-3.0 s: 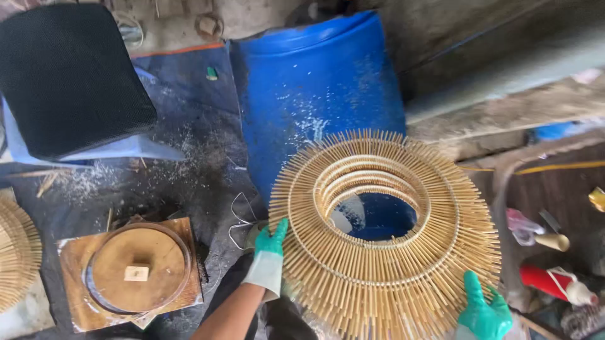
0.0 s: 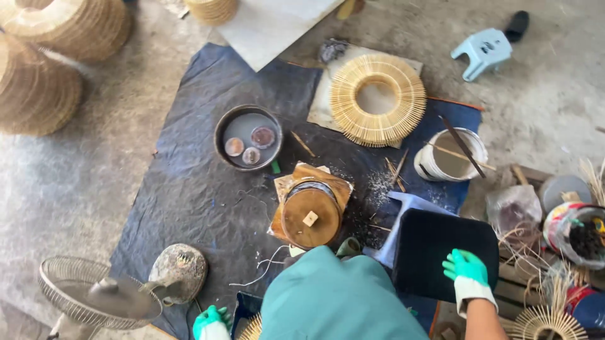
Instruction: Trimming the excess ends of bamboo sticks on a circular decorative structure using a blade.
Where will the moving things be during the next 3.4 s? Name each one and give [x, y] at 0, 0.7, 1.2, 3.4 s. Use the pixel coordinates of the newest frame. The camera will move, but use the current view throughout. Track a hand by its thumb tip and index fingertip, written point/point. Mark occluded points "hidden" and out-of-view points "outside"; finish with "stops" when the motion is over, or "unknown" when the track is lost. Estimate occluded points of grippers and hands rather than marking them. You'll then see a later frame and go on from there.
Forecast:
right hand: [454, 254]/[454, 253] [381, 124]/[381, 116] [318, 133]/[315, 127] [335, 177]/[329, 173]

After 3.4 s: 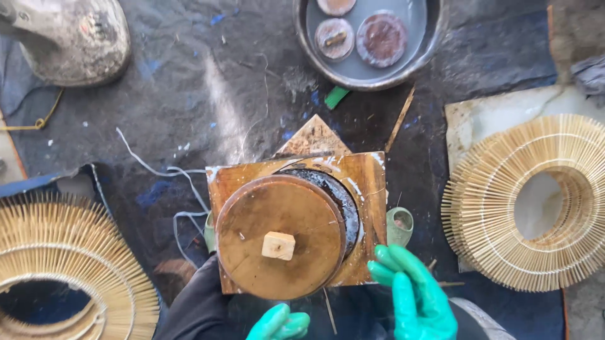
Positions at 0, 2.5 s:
left hand: [280, 305]/[297, 316] outside
right hand: [400, 283]/[397, 255] outside

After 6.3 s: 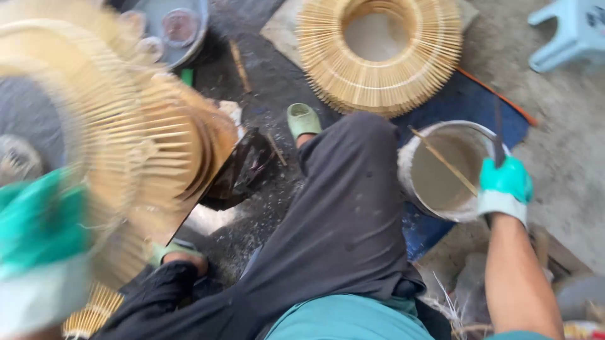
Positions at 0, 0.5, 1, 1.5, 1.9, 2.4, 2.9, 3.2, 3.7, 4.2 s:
bamboo spoke ring: [43, 146] [173, 169] [162, 172] [161, 160] [133, 154] [134, 174] [144, 164] [153, 173] [127, 170] [159, 154]
left hand: [102, 190]/[104, 165] [229, 194]/[221, 191] [203, 213]/[193, 215] [202, 211]/[190, 219] [100, 201]/[81, 196] [129, 136]/[122, 140] [131, 135]/[128, 136] [134, 137]/[129, 133] [109, 163]/[99, 164] [114, 232]/[111, 229]

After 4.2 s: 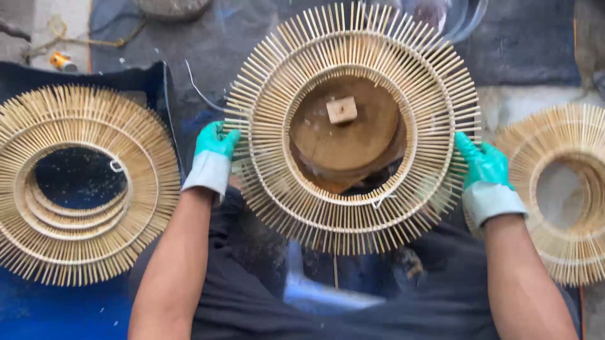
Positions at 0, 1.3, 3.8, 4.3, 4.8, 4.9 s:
bamboo spoke ring: [352, 130] [351, 118] [350, 148] [345, 144] stops
left hand: [239, 135]/[237, 128] [380, 104]/[373, 62] [373, 185]/[329, 130] [359, 185]/[323, 133] stops
right hand: [458, 139]/[458, 148] [439, 124]/[442, 125] unknown

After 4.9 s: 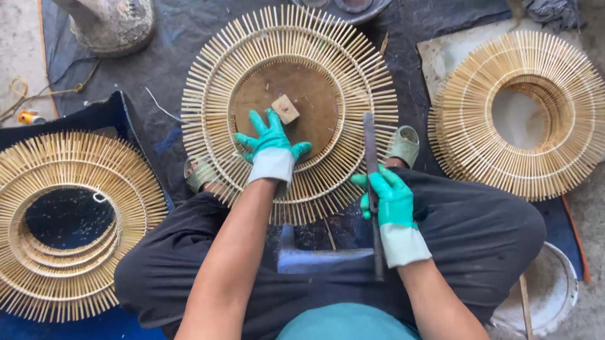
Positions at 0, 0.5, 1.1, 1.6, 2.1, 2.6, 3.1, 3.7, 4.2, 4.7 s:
bamboo spoke ring: [289, 113] [287, 117] [270, 115] [269, 116] [266, 109] [266, 113] [266, 104] [261, 95] [265, 95] [272, 92]
long dark metal blade: [374, 196] [402, 229] [391, 176] [362, 178] [354, 164] [389, 195] [389, 190] [377, 177] [351, 156] [355, 156]
left hand: [310, 149]/[268, 108] [300, 159]/[265, 112] [284, 144]/[253, 99] [281, 140]/[255, 94] [274, 141]/[257, 91] [271, 143]/[259, 93] [266, 138]/[254, 87] [270, 129]/[249, 79] [280, 118]/[244, 77] [285, 118]/[250, 75]
right hand: [371, 176]/[364, 169] [398, 203]/[385, 196] [391, 156]/[381, 150] [355, 153]/[349, 152] [354, 137]/[348, 138] [388, 170]/[381, 166] [388, 176]/[378, 176] [381, 157]/[371, 166] [349, 132]/[343, 132] [362, 131]/[356, 131]

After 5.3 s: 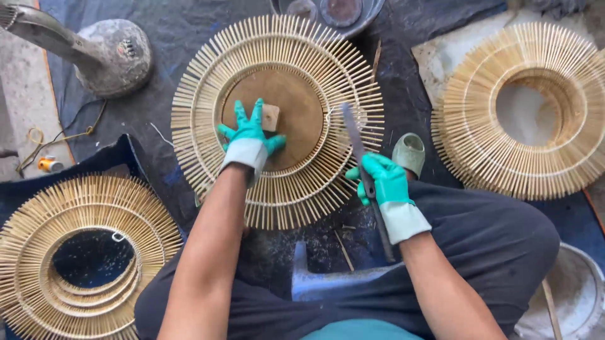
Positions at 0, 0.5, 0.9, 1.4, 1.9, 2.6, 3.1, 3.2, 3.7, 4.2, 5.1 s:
bamboo spoke ring: [277, 121] [280, 115] [279, 118] [284, 122] [290, 130] [287, 128] [289, 140] [289, 136] [284, 141] [280, 153] [263, 139]
long dark metal blade: [368, 183] [387, 198] [399, 220] [409, 227] [385, 192] [416, 223] [415, 228] [413, 223] [410, 228] [410, 247] [390, 197]
left hand: [287, 143]/[260, 99] [288, 144]/[268, 93] [286, 150]/[272, 99] [295, 152]/[273, 100] [303, 156]/[263, 105] [304, 160]/[267, 112] [306, 164]/[269, 116] [305, 166]/[268, 118] [299, 174]/[263, 129] [284, 179]/[262, 134] [279, 165]/[257, 118]
right hand: [362, 159]/[355, 159] [380, 173]/[373, 174] [401, 192]/[390, 191] [403, 195]/[389, 193] [378, 165]/[372, 165] [417, 194]/[406, 191] [413, 194]/[402, 197] [412, 198]/[401, 200] [410, 204]/[398, 200] [403, 213]/[391, 210] [385, 177]/[377, 182]

